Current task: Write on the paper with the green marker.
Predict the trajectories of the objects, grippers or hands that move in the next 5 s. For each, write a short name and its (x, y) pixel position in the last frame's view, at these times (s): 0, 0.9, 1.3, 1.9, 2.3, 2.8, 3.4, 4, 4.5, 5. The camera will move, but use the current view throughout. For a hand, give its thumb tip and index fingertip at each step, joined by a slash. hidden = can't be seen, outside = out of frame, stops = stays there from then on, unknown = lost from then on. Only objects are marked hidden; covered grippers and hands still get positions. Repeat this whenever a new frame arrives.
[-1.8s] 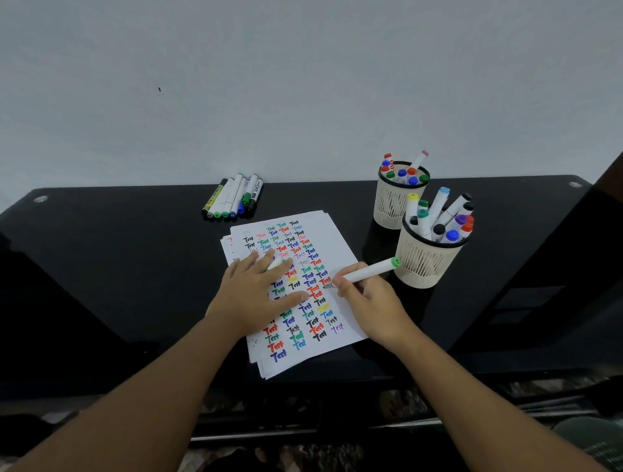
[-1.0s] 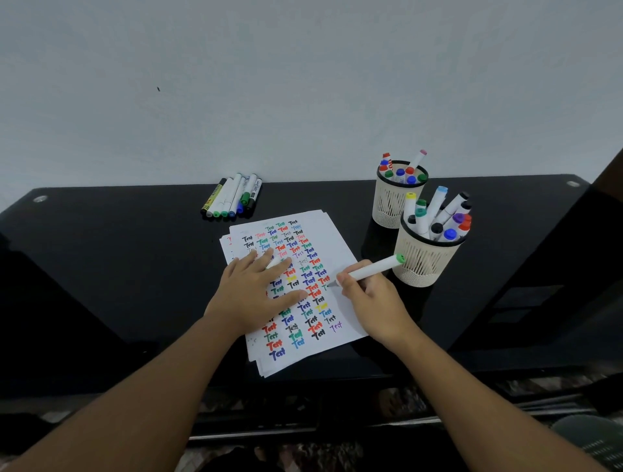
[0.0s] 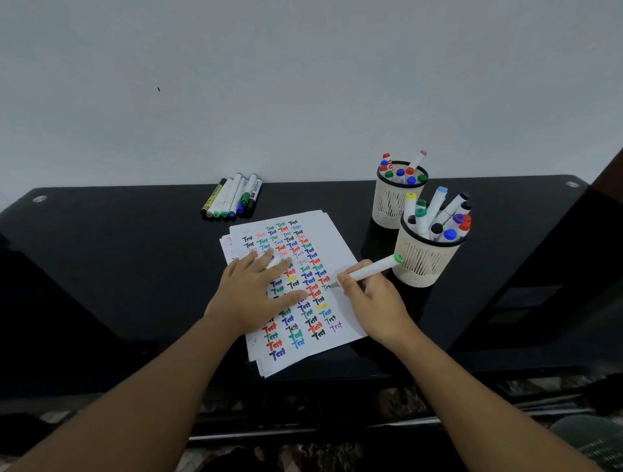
white marker with light green ends: (370, 270) (370, 270) (363, 281) (322, 259) (316, 265) (299, 267) (311, 255) (320, 244) (329, 191) (401, 106)
left hand: (302, 293)/(290, 257) (295, 284)/(287, 258) (269, 273)/(279, 258) (263, 266)/(267, 255) (268, 264)/(268, 252) (277, 275)/(279, 264) (290, 278)/(272, 241) (291, 282)/(276, 257) stops
right hand: (343, 273)/(344, 281) (344, 271)/(345, 279) (346, 274)/(338, 268) (317, 262)/(321, 238) (317, 266)/(308, 254) (307, 265)/(294, 253) (312, 263)/(303, 241) (318, 252)/(298, 222) (322, 195)/(323, 196) (389, 114)/(398, 113)

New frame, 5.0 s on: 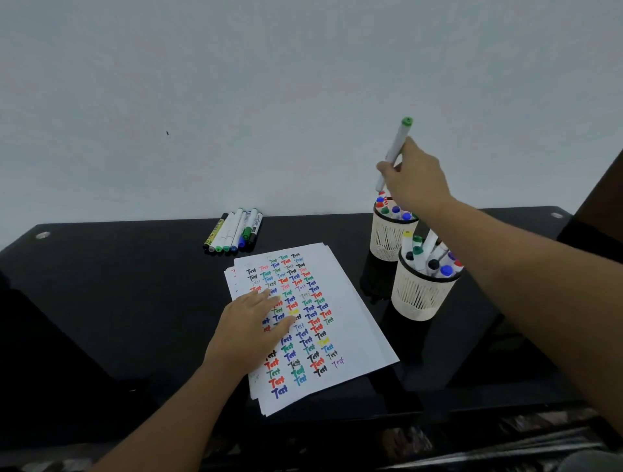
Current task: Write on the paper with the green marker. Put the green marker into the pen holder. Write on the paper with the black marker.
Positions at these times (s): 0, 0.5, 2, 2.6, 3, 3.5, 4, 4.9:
white marker with light green ends: (394, 153) hidden (393, 203) stops
black marker with white barrel: (256, 228) (256, 228) (256, 228) (259, 232) (289, 264) (290, 299) (295, 302) (339, 300)
black marker cap: hidden hidden hidden hidden (282, 263) (285, 299) stops
left hand: (292, 315)/(278, 291) (294, 316)/(279, 293) (287, 303)/(266, 282) (286, 302)/(266, 282) (282, 299)/(260, 278) (277, 302)/(279, 288) (281, 304)/(279, 296) (281, 308)/(277, 288)
right hand: (383, 159)/(391, 158) (389, 183)/(397, 187) (268, 241)/(250, 237) (261, 235)/(258, 225) (284, 265)/(284, 264) (284, 301)/(286, 297) (290, 301)/(291, 297) (337, 284)/(316, 283)

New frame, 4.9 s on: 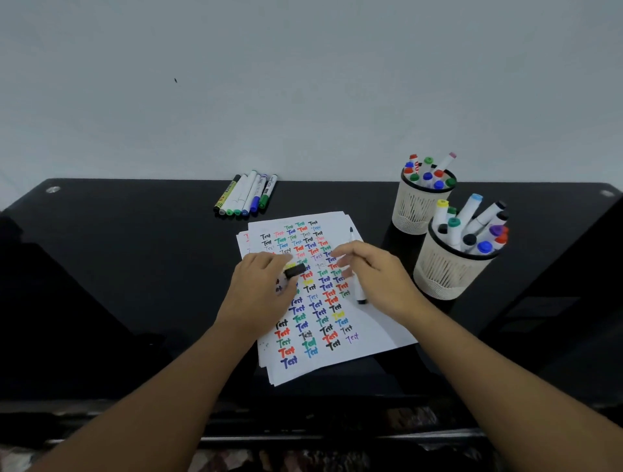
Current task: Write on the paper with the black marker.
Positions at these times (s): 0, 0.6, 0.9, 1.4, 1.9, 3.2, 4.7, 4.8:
black marker with white barrel: (357, 272) (385, 285) (381, 281) (385, 288) (383, 289) (387, 289) (387, 292) (382, 293)
black marker cap: (295, 271) (290, 265) (282, 263) stops
left hand: (294, 277)/(291, 256) (315, 290)/(307, 261) (313, 287)/(297, 258) (313, 287)/(297, 258) (312, 286)/(297, 258) (312, 288)/(298, 258) (290, 270)/(277, 249) (286, 268)/(277, 258)
right hand: (356, 255)/(333, 253) (362, 285)/(357, 285) (353, 284)/(357, 280) (358, 290)/(357, 295) (357, 291)/(357, 301) (361, 288)/(364, 304) (366, 285)/(359, 282) (366, 289)/(357, 281)

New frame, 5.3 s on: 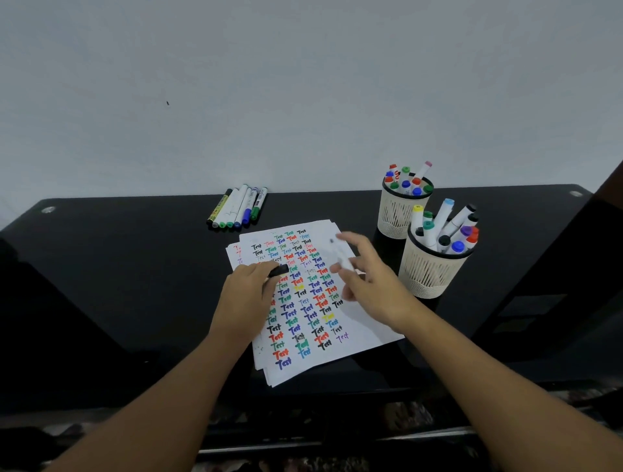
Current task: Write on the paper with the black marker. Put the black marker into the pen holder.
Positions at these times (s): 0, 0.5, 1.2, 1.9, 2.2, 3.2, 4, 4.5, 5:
black marker with white barrel: (344, 260) (324, 273) (310, 273) (325, 266) (327, 259) (413, 136) (403, 170) (401, 173) (398, 177)
black marker cap: (278, 271) (284, 273) (293, 267) (315, 255) (328, 227) (399, 163) hidden hidden hidden
left hand: (273, 275)/(273, 260) (279, 278)/(280, 264) (291, 285)/(279, 251) (303, 291)/(282, 263) (304, 293)/(283, 262) (303, 292)/(283, 261) (302, 290)/(283, 262) (300, 285)/(277, 258) (296, 282)/(275, 259)
right hand: (340, 264)/(336, 239) (324, 276)/(315, 263) (308, 275)/(295, 247) (323, 269)/(305, 242) (325, 259)/(309, 241) (402, 140)/(412, 142) (394, 174)/(406, 177) (347, 165)/(349, 166) (275, 221)/(258, 204)

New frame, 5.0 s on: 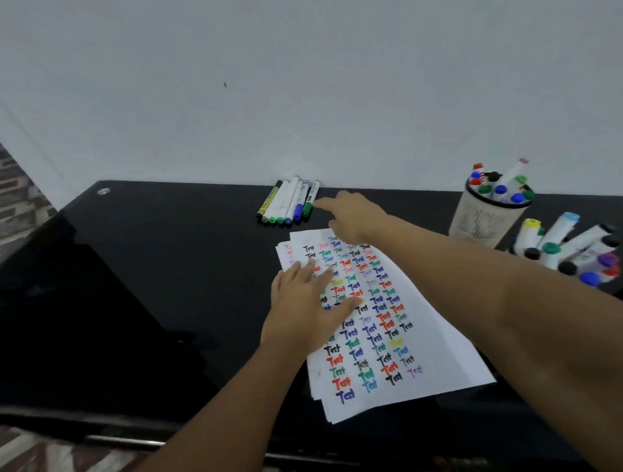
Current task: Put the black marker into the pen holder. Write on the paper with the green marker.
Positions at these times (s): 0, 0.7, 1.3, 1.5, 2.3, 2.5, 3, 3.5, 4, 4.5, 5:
dark green marker with white barrel: (311, 199) (323, 201) (350, 230) (371, 262) (363, 289) (366, 291) (364, 291) (416, 280) (432, 286) (473, 319) (459, 322)
green marker cap: (308, 209) (320, 216) (341, 226) (360, 258) (354, 288) (357, 290) (355, 291) (350, 287) (342, 282) (336, 285) (336, 285)
left hand: (359, 296)/(332, 264) (359, 294)/(334, 262) (352, 286)/(330, 258) (347, 285)/(329, 255) (344, 294)/(345, 278) (347, 292)/(345, 280) (350, 294)/(344, 283) (347, 296)/(343, 276) (380, 336)/(374, 291) (384, 341)/(366, 285) (385, 342)/(365, 285)
right hand: (332, 220)/(313, 199) (330, 215)/(311, 207) (343, 229)/(342, 231) (362, 263)/(364, 261) (356, 291)/(366, 289) (357, 292)/(368, 294) (361, 293)/(367, 291) (422, 277)/(395, 276) (418, 285)/(406, 276) (434, 314)/(431, 324) (426, 319)/(426, 328)

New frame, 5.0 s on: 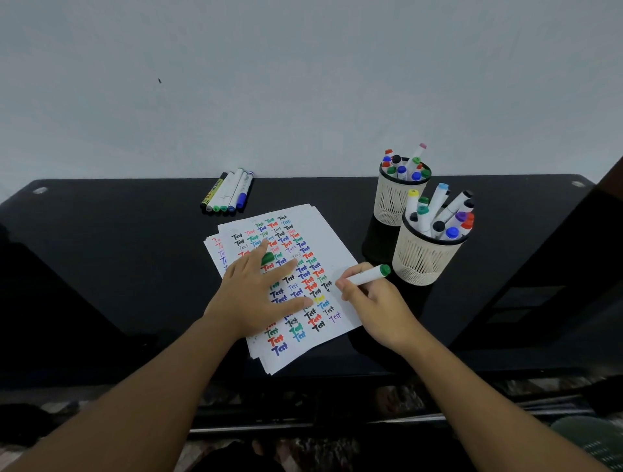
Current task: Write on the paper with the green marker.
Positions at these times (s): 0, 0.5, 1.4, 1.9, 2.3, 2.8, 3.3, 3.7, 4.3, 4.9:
dark green marker with white barrel: (365, 277) (362, 278) (365, 277) (366, 276) (368, 275) (368, 276) (367, 279) (348, 277) (318, 262) (307, 266)
green marker cap: (267, 258) (267, 258) (267, 259) (267, 258) (267, 259) (267, 258) (263, 254) (262, 263) (273, 260) (281, 264)
left hand: (308, 300)/(295, 258) (308, 300)/(295, 258) (307, 300)/(295, 258) (307, 300)/(295, 258) (307, 301)/(295, 258) (307, 299)/(295, 258) (270, 266)/(255, 242) (260, 264)/(260, 257) (265, 263)/(268, 251) (272, 272)/(278, 260)
right hand: (341, 279)/(341, 286) (339, 279)/(339, 283) (343, 277)/(344, 283) (345, 277)/(345, 281) (346, 275)/(347, 280) (345, 276)/(348, 282) (344, 273)/(338, 270) (352, 288)/(332, 255) (323, 265)/(313, 254) (307, 268)/(297, 256)

